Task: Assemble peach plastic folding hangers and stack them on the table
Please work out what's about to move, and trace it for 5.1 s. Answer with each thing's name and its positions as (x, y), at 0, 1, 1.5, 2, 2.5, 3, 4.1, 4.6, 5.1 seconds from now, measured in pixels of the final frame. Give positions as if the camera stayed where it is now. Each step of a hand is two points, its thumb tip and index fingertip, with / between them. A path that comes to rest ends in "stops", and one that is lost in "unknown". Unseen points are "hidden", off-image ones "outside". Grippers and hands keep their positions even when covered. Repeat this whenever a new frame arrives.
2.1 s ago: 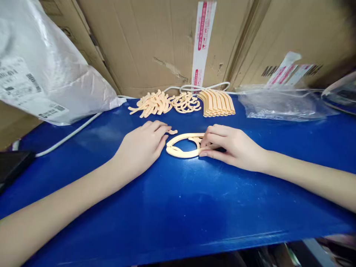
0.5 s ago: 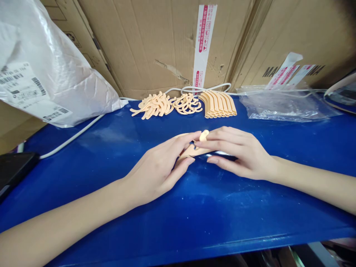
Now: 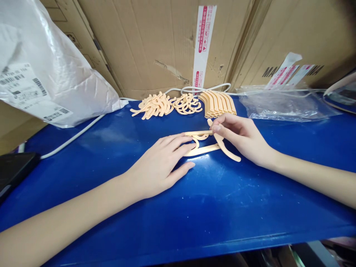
peach plastic folding hanger: (192, 144) (178, 139) (177, 139) (176, 138) (177, 137) (180, 137) (184, 140) stops
small hooked peach hanger extension: (222, 145) (222, 142) (213, 151) (214, 160) (217, 144) (214, 140) (211, 147) (211, 145) (215, 145)
left hand: (194, 165)/(198, 149) (187, 155)/(184, 141) (186, 150)/(182, 152) (183, 148)/(180, 149) (184, 147)/(180, 149) (186, 147)/(183, 151) (189, 151)/(193, 150) (189, 150)/(194, 148) (190, 149)/(195, 148)
right hand: (212, 128)/(213, 132) (214, 130)/(208, 128) (205, 146)/(200, 139) (202, 177)/(203, 159) (205, 150)/(211, 146) (207, 143)/(204, 145) (206, 151)/(210, 150) (206, 150)/(211, 151) (206, 149)/(212, 154)

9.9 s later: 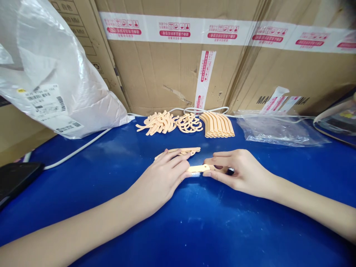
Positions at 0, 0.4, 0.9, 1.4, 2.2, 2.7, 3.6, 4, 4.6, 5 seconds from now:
small hooked peach hanger extension: (221, 170) (220, 168) (220, 168) (220, 166) (220, 170) (220, 168) (218, 167) (218, 170) (217, 176) (215, 175)
left hand: (191, 172)/(191, 171) (192, 173)/(191, 172) (191, 174)/(190, 170) (191, 174)/(190, 171) (191, 174)/(189, 173) (191, 177)/(189, 176) (190, 174)/(187, 177) (191, 175)/(189, 176) (192, 178)/(187, 180) (192, 178)/(188, 179)
right hand: (207, 172)/(208, 174) (205, 176)/(214, 180) (204, 177)/(206, 180) (204, 178)/(205, 182) (204, 179)/(212, 182) (203, 178)/(204, 180) (204, 176)/(213, 183) (204, 173)/(215, 183) (206, 178)/(217, 182) (206, 178)/(217, 177)

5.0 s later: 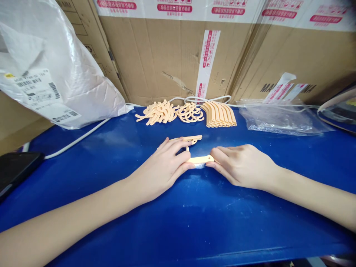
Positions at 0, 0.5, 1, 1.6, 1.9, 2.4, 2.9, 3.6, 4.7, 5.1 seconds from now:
peach plastic folding hanger: (188, 151) (188, 151) (188, 151) (189, 152) (184, 156) (181, 155) (182, 157) (185, 153) (196, 159) (194, 163)
small hooked peach hanger extension: (217, 162) (218, 162) (221, 165) (223, 168) (222, 175) (219, 166) (200, 158) (197, 167) (203, 162) (204, 162)
left hand: (194, 164)/(190, 166) (194, 164)/(190, 167) (195, 167)/(188, 168) (195, 162)/(189, 168) (188, 150)/(190, 152) (185, 149)/(186, 145) (186, 153)/(185, 144) (187, 152)/(187, 141) (180, 153)/(194, 145) (179, 168)/(200, 149)
right hand: (208, 164)/(218, 163) (209, 163)/(219, 162) (207, 165)/(222, 168) (208, 172)/(219, 172) (211, 182)/(212, 179) (204, 182)/(211, 160) (207, 186)/(203, 171) (217, 175)/(196, 170) (213, 150)/(208, 147) (205, 183)/(196, 155)

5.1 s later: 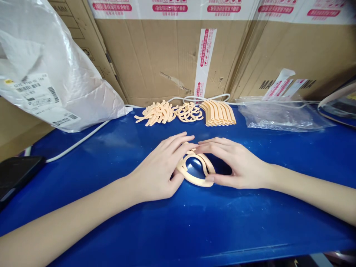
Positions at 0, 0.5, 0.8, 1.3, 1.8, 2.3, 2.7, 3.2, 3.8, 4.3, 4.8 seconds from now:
peach plastic folding hanger: (193, 163) (190, 161) (191, 156) (192, 156) (186, 152) (151, 140) (149, 139) (148, 138) stops
small hooked peach hanger extension: (203, 162) (192, 151) (193, 144) (194, 144) (191, 141) (156, 134) (153, 133) (152, 132) (149, 129) stops
left hand: (178, 168)/(199, 148) (194, 174)/(192, 143) (196, 172)/(191, 139) (198, 174)/(192, 140) (190, 167)/(190, 135) (157, 149)/(158, 132) (155, 149)/(158, 131) (154, 146)/(154, 128) (187, 160)/(191, 134) (191, 170)/(195, 150) (191, 169)/(195, 151)
right hand: (205, 183)/(195, 155) (204, 165)/(201, 141) (208, 150)/(213, 158) (211, 150)/(216, 159) (216, 137)/(220, 159) (210, 154)/(205, 142) (210, 154)/(205, 143) (210, 153)/(206, 143) (210, 154)/(205, 142) (208, 155)/(204, 143) (230, 99)/(234, 97)

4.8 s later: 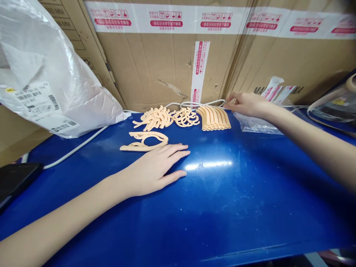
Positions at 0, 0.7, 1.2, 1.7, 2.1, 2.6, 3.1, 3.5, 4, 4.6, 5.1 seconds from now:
curved peach hanger arm: (225, 113) (223, 113) (219, 114) (221, 117) (221, 117) (228, 114) (225, 115) (226, 113) (210, 147) (204, 170) (204, 167)
curved peach hanger arm: (221, 113) (220, 113) (215, 114) (217, 116) (217, 116) (226, 114) (223, 115) (225, 112) (211, 149) (211, 173) (208, 162)
left hand: (187, 174)/(191, 155) (187, 173)/(191, 155) (187, 173)/(191, 155) (186, 173)/(190, 155) (187, 173)/(191, 155) (187, 173)/(191, 155) (187, 173)/(191, 155) (186, 174)/(191, 155) (182, 156)/(183, 132) (188, 174)/(184, 167) (185, 167)/(178, 168)
right hand: (224, 105)/(228, 103) (212, 106)/(225, 106) (212, 110)/(222, 112) (215, 112)/(224, 117) (216, 112)/(224, 114) (224, 108)/(228, 109) (219, 112)/(224, 114) (223, 109)/(225, 113) (201, 144)/(198, 142) (197, 171)/(196, 169) (197, 161)/(194, 149)

